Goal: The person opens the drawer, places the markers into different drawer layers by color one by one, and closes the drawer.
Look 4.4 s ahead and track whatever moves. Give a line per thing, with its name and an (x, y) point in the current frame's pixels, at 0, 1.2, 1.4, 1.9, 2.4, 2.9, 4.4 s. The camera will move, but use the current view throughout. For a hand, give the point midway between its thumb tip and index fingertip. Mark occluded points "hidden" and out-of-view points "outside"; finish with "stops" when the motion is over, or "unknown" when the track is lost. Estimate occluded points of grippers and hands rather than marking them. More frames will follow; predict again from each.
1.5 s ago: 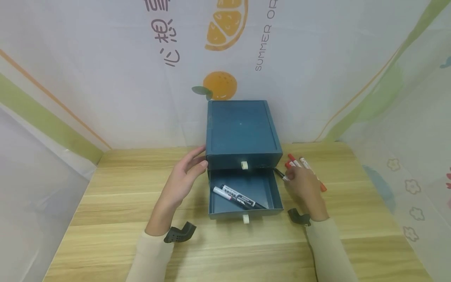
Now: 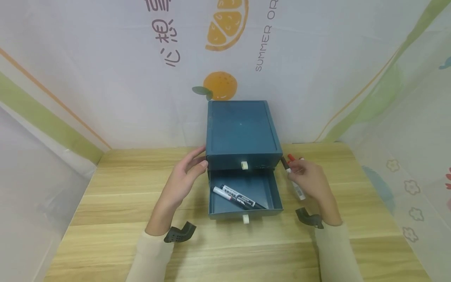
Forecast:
black-capped marker: (292, 179) (299, 175) (297, 176) (288, 181) (268, 188) (262, 187) (252, 193)
right hand: (287, 171) (293, 168) (292, 170) (281, 176) (263, 184) (256, 183) (261, 188)

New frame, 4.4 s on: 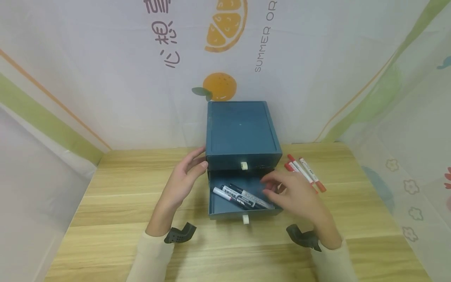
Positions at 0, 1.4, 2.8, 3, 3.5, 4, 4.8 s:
blue middle drawer: (245, 198) (243, 192) (241, 181) (241, 181) (240, 177) stops
right hand: (261, 188) (275, 200) (273, 177) (272, 175) (271, 169) (272, 173) (266, 183)

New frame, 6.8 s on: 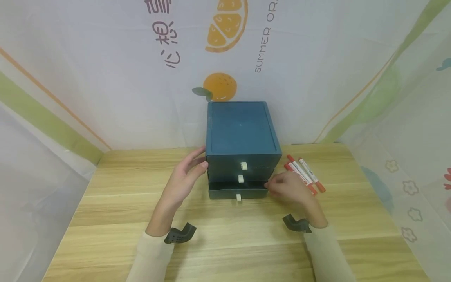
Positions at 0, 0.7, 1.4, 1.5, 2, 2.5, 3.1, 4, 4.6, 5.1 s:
blue bottom drawer: (238, 191) (239, 196) (240, 199) (240, 200) (241, 202) (241, 205) (241, 208) (242, 211) (242, 219) (242, 219)
slim red-capped marker: (293, 173) (293, 173) (293, 173) (293, 173) (293, 173) (293, 173) (293, 173) (293, 173) (301, 184) (298, 186)
left hand: (202, 156) (202, 156) (202, 156) (202, 156) (202, 156) (202, 156) (202, 156) (204, 155) (204, 145) (205, 144)
right hand: (266, 189) (266, 192) (265, 189) (266, 189) (267, 193) (269, 201) (267, 197) (269, 190) (294, 177) (292, 182)

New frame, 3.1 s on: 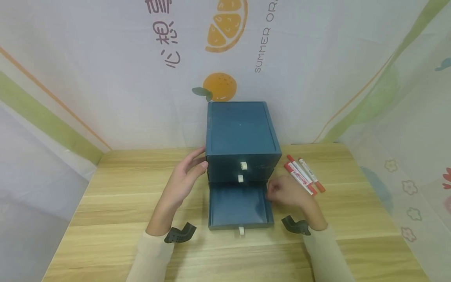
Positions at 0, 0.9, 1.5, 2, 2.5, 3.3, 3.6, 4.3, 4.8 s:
blue bottom drawer: (241, 208) (243, 211) (241, 221) stops
slim red-capped marker: (297, 179) (297, 179) (300, 182) (296, 183) (296, 188) (295, 194) (287, 201) (244, 209) (235, 210)
left hand: (202, 156) (204, 155) (204, 145) (205, 144) unknown
right hand: (267, 196) (269, 190) (294, 177) (291, 182) (287, 181) (287, 187) (277, 195) (237, 207) (228, 208)

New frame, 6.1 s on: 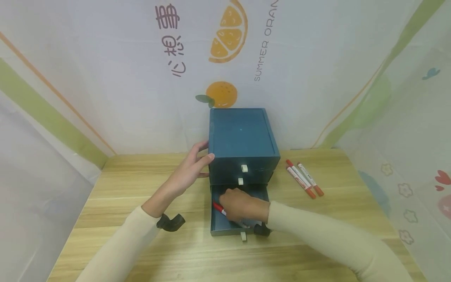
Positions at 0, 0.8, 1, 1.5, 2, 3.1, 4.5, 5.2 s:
thick red-capped marker: (302, 183) (302, 183) (302, 183) (303, 183) (304, 183) (301, 181) (290, 174) (298, 155)
right hand: (226, 215) (241, 207) (252, 206) (281, 189) (285, 170) (286, 170) (285, 173) (294, 156)

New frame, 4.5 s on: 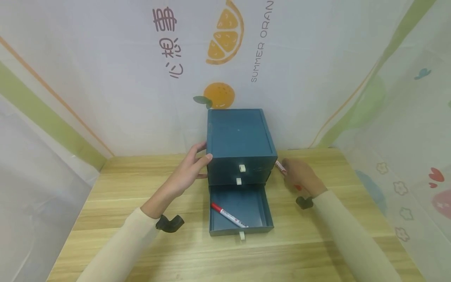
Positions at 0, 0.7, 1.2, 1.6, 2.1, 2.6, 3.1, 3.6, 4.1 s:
thick red-capped marker: (288, 174) (295, 154) (297, 142) (275, 159) (248, 193) (241, 205) (236, 206) (234, 212) (233, 213)
right hand: (283, 173) (291, 156) (296, 147) (276, 166) (250, 195) (243, 208) (236, 208) (233, 207) (252, 205)

